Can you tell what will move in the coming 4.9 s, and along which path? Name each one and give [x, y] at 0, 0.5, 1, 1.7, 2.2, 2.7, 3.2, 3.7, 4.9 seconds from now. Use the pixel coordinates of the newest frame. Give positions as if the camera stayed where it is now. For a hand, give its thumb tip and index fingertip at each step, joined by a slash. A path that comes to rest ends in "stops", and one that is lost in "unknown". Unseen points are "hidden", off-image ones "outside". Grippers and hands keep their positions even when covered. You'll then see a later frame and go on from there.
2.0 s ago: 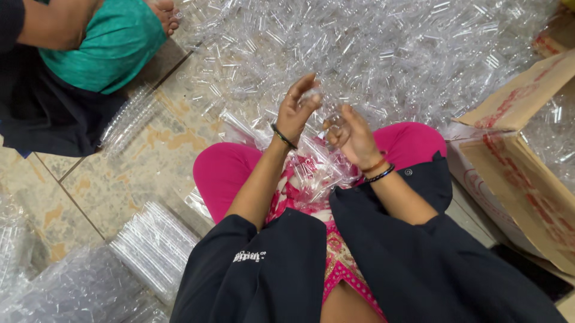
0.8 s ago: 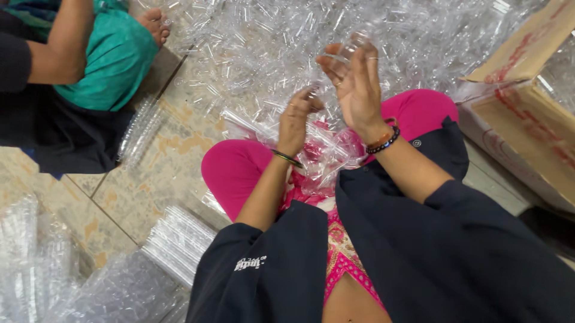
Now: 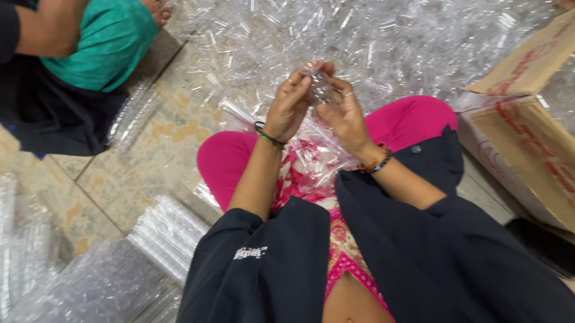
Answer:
short stack of clear plastic cups: [318, 87] [327, 99] [340, 86] [320, 118] [330, 130] [245, 82] [323, 51] [326, 84] [341, 73]
left hand: [306, 77]/[320, 62] [263, 68]/[285, 55] [319, 104]/[305, 80] [321, 111]/[332, 103] [333, 137]/[344, 110] [259, 83]/[242, 62] [331, 48]/[316, 34] [341, 64]/[331, 53] [344, 82]/[317, 42]
right hand: [321, 108]/[326, 81] [318, 110]/[320, 89] [329, 95]/[344, 71] [329, 127]/[320, 110] [334, 140]/[325, 126] [347, 38]/[372, 6] [331, 67]/[343, 33] [325, 122]/[332, 96] [361, 89]/[371, 61]

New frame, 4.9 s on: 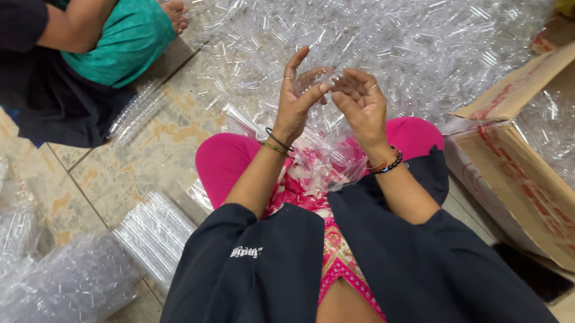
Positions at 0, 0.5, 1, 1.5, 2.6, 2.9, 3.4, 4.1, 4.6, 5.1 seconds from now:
short stack of clear plastic cups: [322, 81] [326, 116] [324, 168] [342, 173] hidden hidden hidden hidden hidden hidden
short stack of clear plastic cups: hidden hidden hidden hidden [343, 95] [343, 91] [307, 85] [322, 115] [334, 138] [274, 113]
left hand: [323, 89]/[302, 52] [325, 135]/[326, 89] [322, 169]/[325, 145] [338, 188]/[351, 173] [329, 85]/[340, 77] [331, 84]/[345, 70] [302, 83]/[310, 71] [499, 145]/[518, 100] [332, 129]/[339, 123] [271, 97]/[274, 98]
right hand: [339, 96]/[348, 72] [334, 122]/[335, 103] [373, 62]/[371, 50] [376, 54]/[373, 53] [342, 111]/[353, 86] [358, 103]/[347, 92] [364, 80]/[370, 58] [403, 159]/[419, 134] [342, 134]/[333, 124] [341, 46]/[361, 36]

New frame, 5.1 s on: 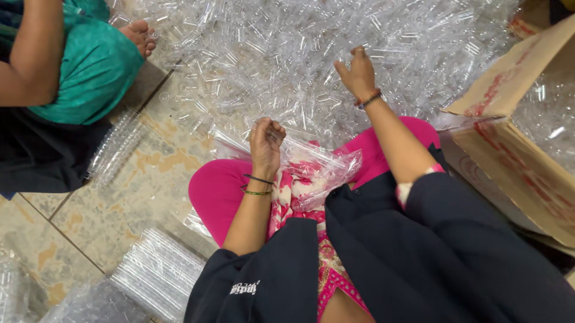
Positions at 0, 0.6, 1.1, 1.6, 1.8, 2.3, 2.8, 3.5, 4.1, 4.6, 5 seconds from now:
long stack of clear plastic cups: hidden hidden hidden hidden hidden hidden hidden [295, 183] [341, 193] [330, 181] [325, 190]
short stack of clear plastic cups: [271, 136] [322, 106] [336, 145] [333, 135] [351, 121] [352, 139] [377, 147] [319, 164] hidden hidden hidden
left hand: [267, 121]/[269, 122] [320, 105]/[323, 92] [336, 155]/[334, 129] [329, 144]/[325, 133] [310, 126]/[314, 122] [308, 143]/[310, 130] [337, 200]/[339, 184] [301, 198]/[286, 175] [339, 213]/[344, 187] [339, 187]/[341, 167] [298, 118]/[299, 112]
right hand: [331, 59]/[349, 45] [326, 119]/[333, 96] [347, 147]/[345, 132] [345, 146]/[343, 125] [349, 131]/[350, 112] [350, 145]/[357, 130] [377, 155]/[383, 138] [316, 170]/[316, 156] [348, 207]/[345, 174] [329, 77]/[338, 49] [341, 76]/[338, 63]

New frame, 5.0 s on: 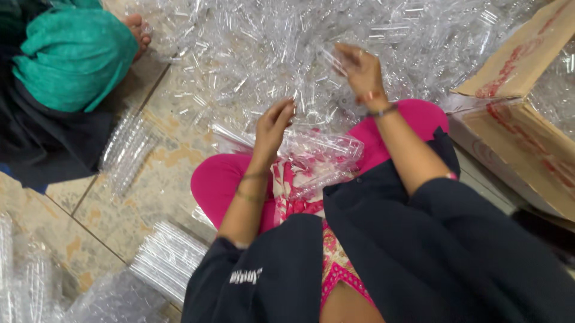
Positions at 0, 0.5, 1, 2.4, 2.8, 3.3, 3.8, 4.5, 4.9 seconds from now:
long stack of clear plastic cups: [319, 182] [319, 182] [319, 182] [330, 173] [350, 196] [330, 195] [334, 195] [341, 196] [341, 196]
short stack of clear plastic cups: [334, 59] [340, 114] [376, 88] [388, 151] hidden hidden hidden hidden hidden
small clear plastic cups: hidden hidden hidden hidden hidden hidden hidden [345, 121] [352, 143]
left hand: [290, 107]/[293, 100] [318, 99]/[326, 83] [286, 107]/[309, 93] [336, 188]/[345, 166] [341, 207]/[346, 180] [331, 170]/[323, 144] [372, 186]/[378, 162] [344, 136]/[337, 108] [334, 138]/[334, 132]
right hand: [338, 55]/[333, 40] [338, 133]/[345, 98] [375, 102]/[369, 91] [392, 163]/[398, 147] [361, 194]/[360, 177] [333, 175]/[327, 156] [361, 81]/[338, 61] [346, 125]/[343, 107] [356, 156]/[355, 141]

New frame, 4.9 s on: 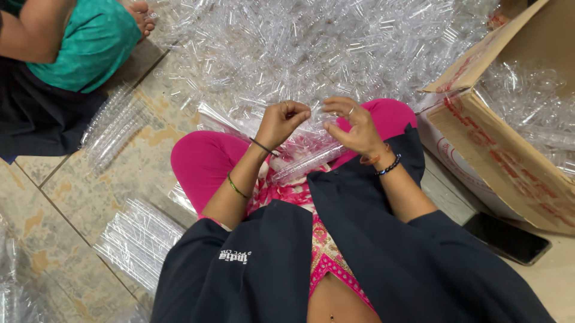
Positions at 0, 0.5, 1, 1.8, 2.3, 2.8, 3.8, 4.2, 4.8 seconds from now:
long stack of clear plastic cups: [307, 164] [307, 164] [307, 164] [318, 141] [315, 149] [334, 133] [340, 70] [331, 61] [331, 77]
small clear plastic cups: [323, 114] [321, 98] [308, 102] [349, 124] hidden hidden hidden hidden hidden
left hand: [308, 115]/[309, 110] [290, 67]/[291, 76] [314, 100]/[323, 87] [310, 161]/[305, 138] [293, 174]/[285, 149] [293, 154]/[294, 142] [278, 87]/[288, 79] [274, 92]/[267, 65] [312, 128]/[303, 88]
right hand: [327, 128]/[326, 111] [319, 107]/[321, 86] [328, 101]/[312, 100] [356, 127]/[355, 114] [350, 128]/[352, 121] [370, 114]/[375, 104] [338, 81]/[395, 43] [322, 86]/[372, 41] [313, 106]/[313, 93]

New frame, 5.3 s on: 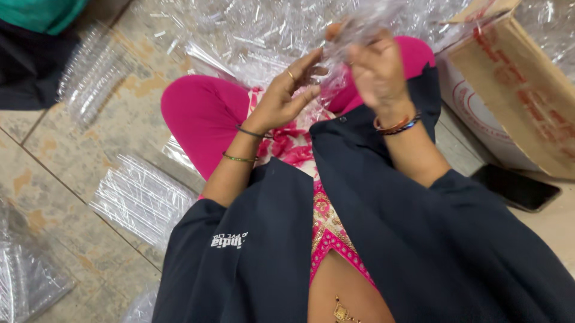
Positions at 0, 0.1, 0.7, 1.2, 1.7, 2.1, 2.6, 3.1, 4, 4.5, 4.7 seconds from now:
clear plastic bag: [283, 70] [283, 70] [306, 77] [311, 73] [322, 70] [342, 82] [320, 93] [310, 103] [296, 108] stops
long stack of clear plastic cups: [364, 27] [394, 32] [402, 38] [353, 31] [399, 103] [332, 101] [309, 96] [299, 105] [291, 107] stops
left hand: [316, 94]/[318, 55] [328, 120]/[333, 91] [300, 70]/[293, 83] [319, 74]/[320, 81] [363, 89]/[370, 67] [420, 120]/[432, 116] [310, 76]/[317, 78] [362, 151]/[368, 149] [215, 51]/[223, 32] [239, 44]/[244, 31] [247, 43]/[248, 19]
right hand: [351, 51]/[346, 25] [378, 59]/[378, 27] [388, 87]/[397, 60] [346, 83]/[351, 61] [436, 115]/[434, 90] [369, 121]/[352, 105] [404, 74]/[397, 64] [339, 113]/[335, 100] [231, 28]/[211, 12] [239, 14]/outside [230, 10]/outside

